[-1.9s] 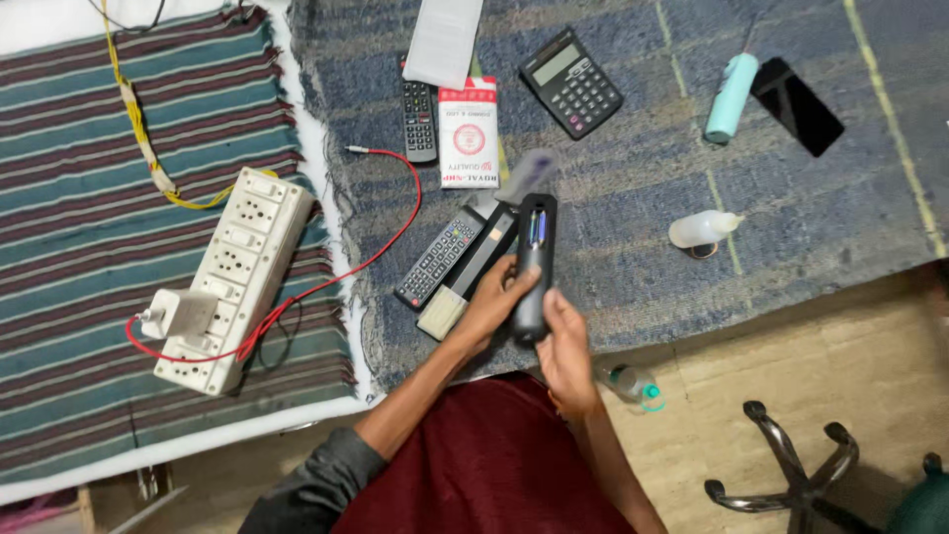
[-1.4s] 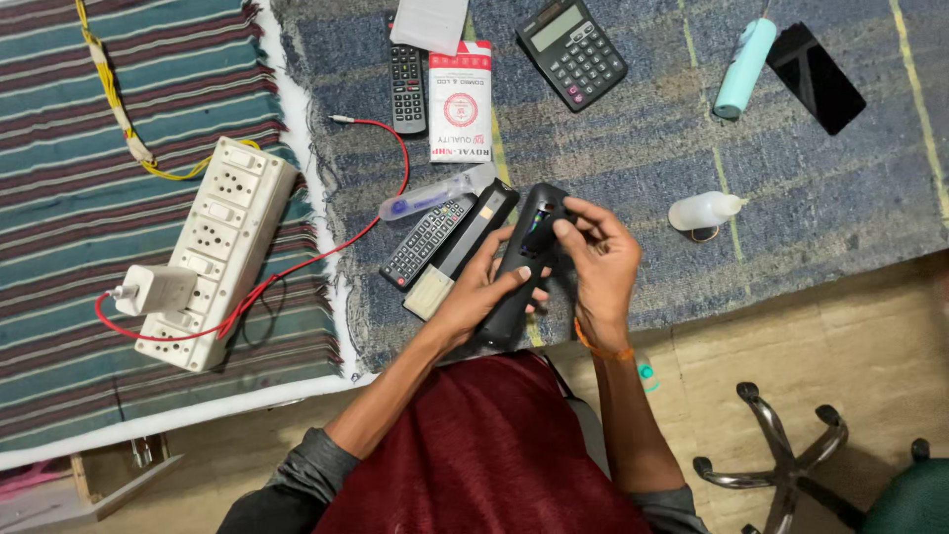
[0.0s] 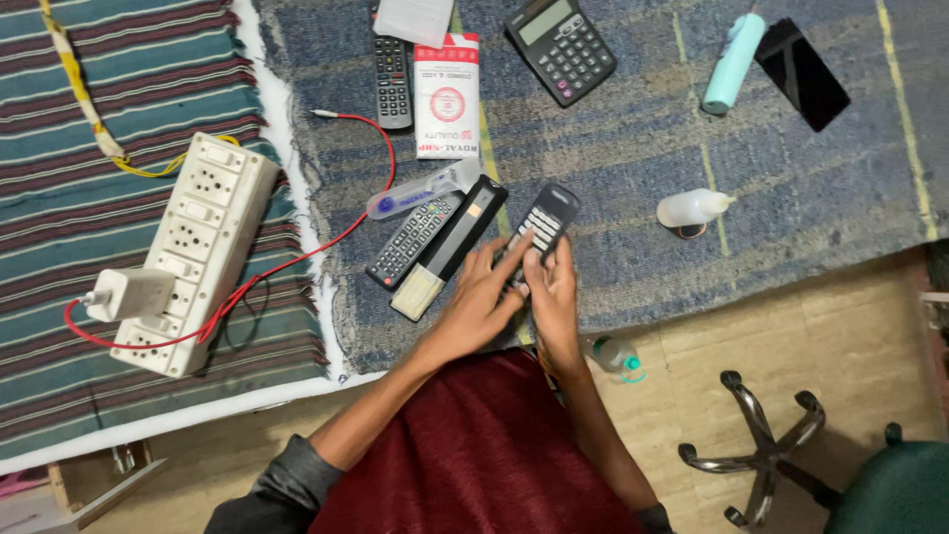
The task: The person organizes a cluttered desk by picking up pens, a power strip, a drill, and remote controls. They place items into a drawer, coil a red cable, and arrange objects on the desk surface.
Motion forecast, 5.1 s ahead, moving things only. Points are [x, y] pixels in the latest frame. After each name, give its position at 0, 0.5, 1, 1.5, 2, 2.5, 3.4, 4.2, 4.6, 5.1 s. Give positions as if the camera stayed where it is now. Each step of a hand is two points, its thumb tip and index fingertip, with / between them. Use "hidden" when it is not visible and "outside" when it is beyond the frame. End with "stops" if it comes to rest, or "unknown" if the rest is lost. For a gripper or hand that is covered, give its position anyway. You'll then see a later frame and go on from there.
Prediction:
black remote with white buttons: [531, 249] [524, 277] stops
translucent squeeze bottle: [692, 208] [692, 208] [546, 216] [522, 194] [517, 223] [573, 163] hidden hidden hidden [575, 165]
light blue electric screwdriver: [733, 64] [733, 64] [733, 64] [733, 64] [687, 133] [652, 270] [138, 513] [79, 456] [42, 483] [46, 480]
left hand: [523, 290]/[521, 233] [485, 276]/[487, 261] [549, 244]/[534, 203] [536, 217]/[509, 190] [533, 244]/[504, 216] [577, 192]/[550, 140] [162, 497]/[156, 496] [96, 496]/[59, 486] [99, 515]/[60, 495] [82, 512]/[46, 497]
right hand: [532, 256]/[541, 228] [642, 221]/[705, 226] [536, 234]/[551, 192] [608, 73]/[654, 38] [701, 136]/[696, 109] [699, 245]/[635, 230] [111, 491]/[136, 488] [90, 468]/[88, 439] [77, 467]/[45, 458] [167, 463]/[162, 444]

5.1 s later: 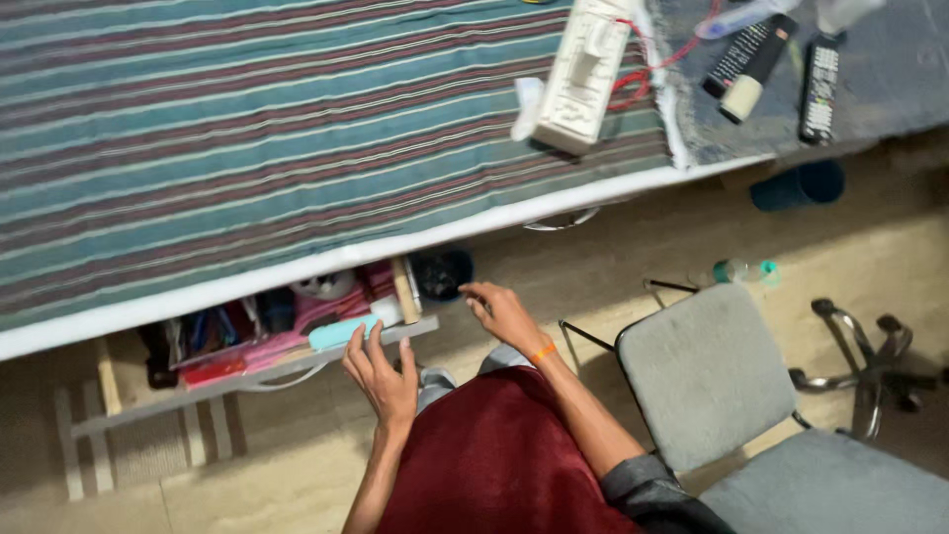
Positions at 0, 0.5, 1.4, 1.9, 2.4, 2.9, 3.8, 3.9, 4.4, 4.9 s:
white charger adapter: [599, 44] [599, 44] [603, 14] [613, 108] [615, 112] [647, 101] [659, 86] [663, 77] [648, 106] [670, 82]
red USB cable: [638, 77] [638, 77] [678, 24] [635, 131] [615, 96] [652, 62] [629, 101] [621, 97] [689, 51] [633, 87]
left hand: [406, 342]/[378, 324] [548, 193]/[525, 169] [554, 129]/[533, 94] [567, 59]/[596, 79] [586, 68]/[594, 69] [621, 77]/[627, 83] [609, 55]/[619, 75] [595, 51]/[610, 68] [606, 71]/[615, 93] [624, 56]/[629, 93]
right hand: [470, 302]/[460, 287] [595, 200]/[591, 186] [586, 72]/outside [647, 86]/[604, 79] [632, 90]/[618, 98] [686, 25]/[680, 30] [651, 88]/[646, 69] [645, 106]/[639, 77] [791, 17]/[783, 13] [661, 108]/[652, 92]

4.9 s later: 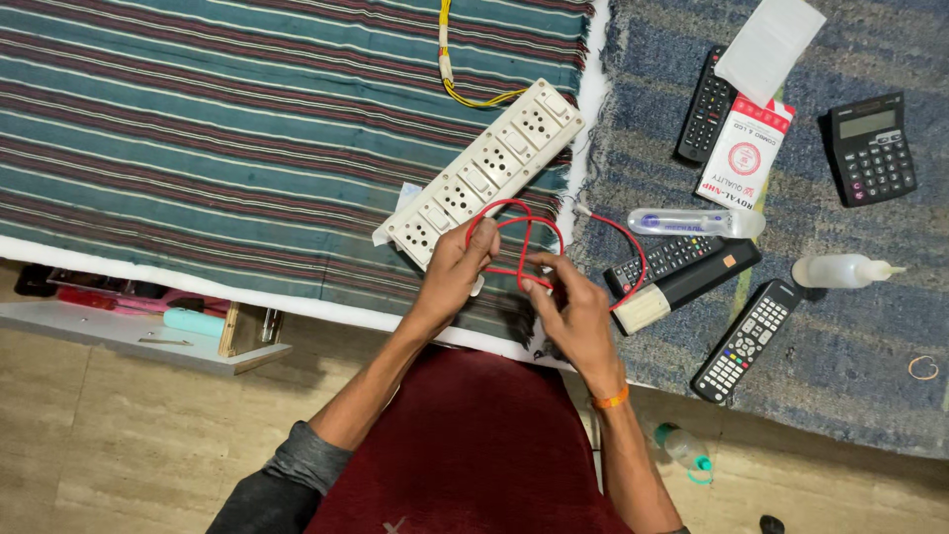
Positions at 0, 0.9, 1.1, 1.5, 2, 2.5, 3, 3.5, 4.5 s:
red USB cable: [522, 245] [577, 253] [590, 253] [590, 251] [591, 221] [612, 216] [544, 236] [552, 313] [532, 286]
left hand: [487, 220]/[492, 255] [548, 298]/[542, 298] [545, 299]/[536, 306] [534, 287]/[531, 296] [494, 231]/[506, 243] [538, 274]/[529, 280] [386, 166]/[399, 188] [532, 269]/[534, 271] [532, 249]/[515, 266]
right hand: [529, 283]/[535, 261] [571, 261]/[568, 256] [682, 231]/[663, 216] [648, 239]/[635, 218] [786, 253]/[756, 245] [548, 293]/[566, 242] [665, 261]/[646, 270] [543, 302]/[544, 265] [534, 306]/[542, 294]

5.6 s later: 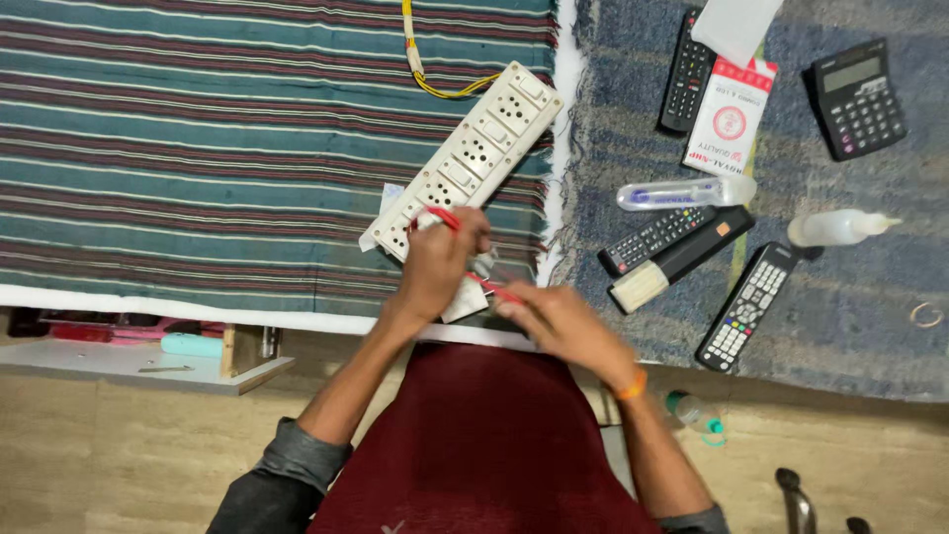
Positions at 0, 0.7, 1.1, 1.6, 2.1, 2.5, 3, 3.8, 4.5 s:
red USB cable: [477, 274] [493, 287] [491, 242] [536, 269] [531, 252] [482, 220] [509, 241] stops
left hand: [475, 222]/[485, 229] [499, 243]/[520, 277] [463, 210]/[459, 230] [510, 245]/[507, 261] [532, 259]/[530, 249] [477, 206]/[478, 210] [467, 222]/[491, 233] [479, 203]/[504, 225] [460, 204]/[488, 234]
right hand: [508, 314]/[510, 308] [518, 240]/[510, 229] [530, 271]/[534, 258] [592, 218]/[569, 227] [510, 277]/[516, 249] [526, 270]/[532, 256] [540, 243]/[534, 222] [513, 250]/[523, 245] [540, 250]/[552, 235]

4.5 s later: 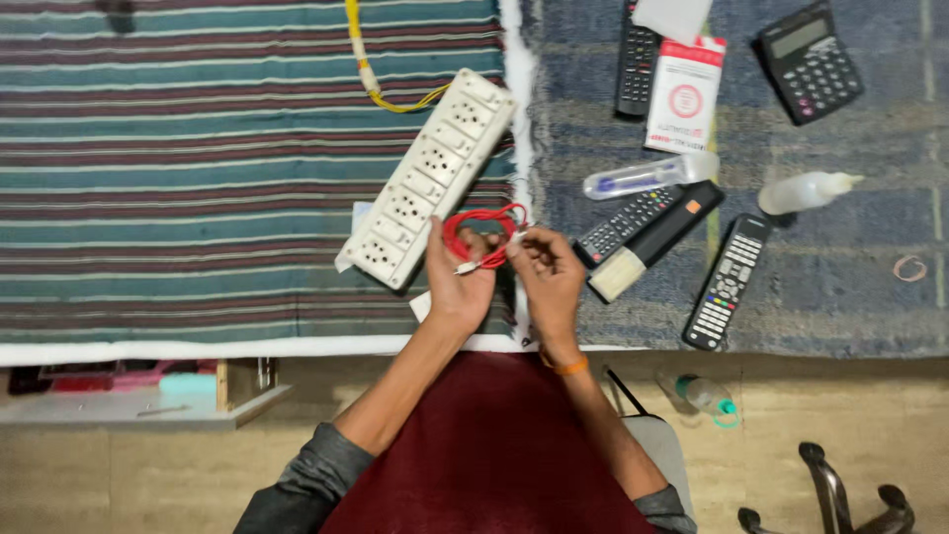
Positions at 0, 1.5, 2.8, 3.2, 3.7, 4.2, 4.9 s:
white charger adapter: [421, 306] [445, 260] [99, 452] outside outside outside outside
red USB cable: [483, 237] [492, 325] [219, 428] outside outside outside outside
left hand: [430, 213]/[460, 239] [432, 253]/[436, 227] [123, 440]/[139, 403] outside outside outside outside
right hand: [514, 249]/[525, 233] [489, 290]/[492, 278] [209, 414]/[221, 369] [99, 531]/[73, 510] outside outside outside

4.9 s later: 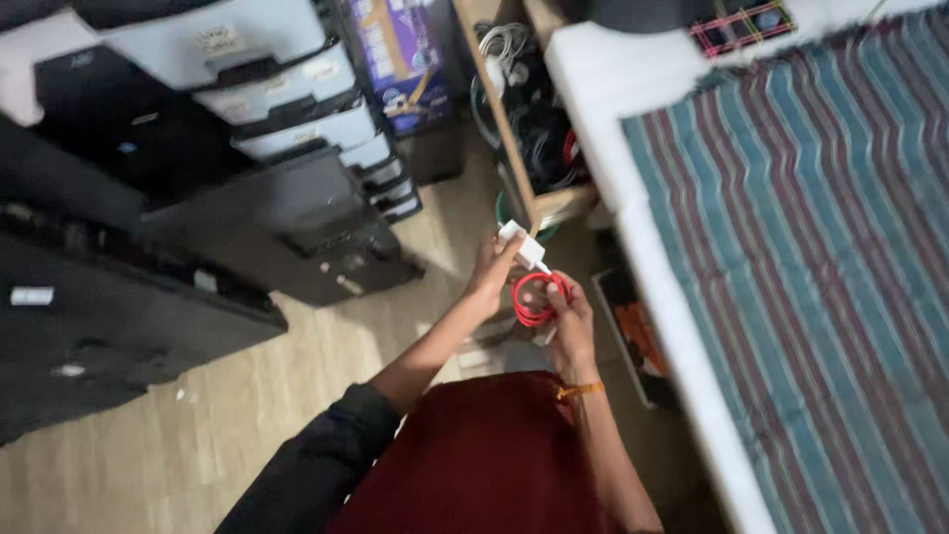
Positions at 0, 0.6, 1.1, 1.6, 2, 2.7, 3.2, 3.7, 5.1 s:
white charger adapter: [522, 246] [537, 156] [529, 146] [559, 156] [559, 156] hidden hidden hidden hidden
red USB cable: [538, 298] [558, 175] [571, 184] [570, 186] [570, 186] hidden hidden hidden hidden
wooden drawer with metal handle: [512, 126] [500, 82] [496, 77] [519, 108] [525, 103] hidden hidden hidden hidden
left hand: [530, 225]/[528, 228] [538, 117]/[515, 126] [529, 164]/[510, 156] [536, 162]/[534, 179] [543, 141]/[536, 152] outside outside outside outside
right hand: [552, 278]/[549, 265] [529, 178]/[555, 143] [539, 147]/[536, 132] [542, 259]/[566, 245] [539, 365]/[545, 363] outside outside outside outside

